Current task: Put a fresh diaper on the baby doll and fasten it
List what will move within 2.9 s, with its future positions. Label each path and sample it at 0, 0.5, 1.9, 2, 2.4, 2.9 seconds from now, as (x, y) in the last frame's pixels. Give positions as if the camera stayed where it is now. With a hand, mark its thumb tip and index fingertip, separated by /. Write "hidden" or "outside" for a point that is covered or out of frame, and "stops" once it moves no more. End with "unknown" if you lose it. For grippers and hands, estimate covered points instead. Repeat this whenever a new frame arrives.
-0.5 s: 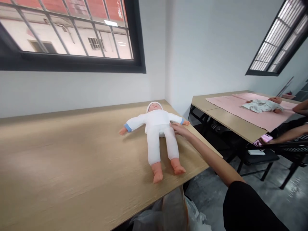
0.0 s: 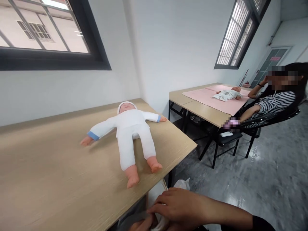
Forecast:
baby doll in white outfit: (132, 125) (132, 125) (128, 125) (129, 126) (122, 113) (116, 113)
white diaper with orange trim: (164, 201) (156, 194) hidden hidden (155, 148) (156, 155)

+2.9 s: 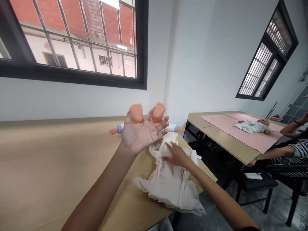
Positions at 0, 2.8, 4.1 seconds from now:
baby doll in white outfit: (147, 125) (152, 137) (154, 136)
white diaper with orange trim: (169, 176) (164, 166) (163, 162)
left hand: (140, 107)/(158, 108) (142, 160)/(154, 157) (151, 161)/(161, 163)
right hand: (163, 159)/(166, 144) (169, 137)/(167, 138) (162, 145)/(162, 146)

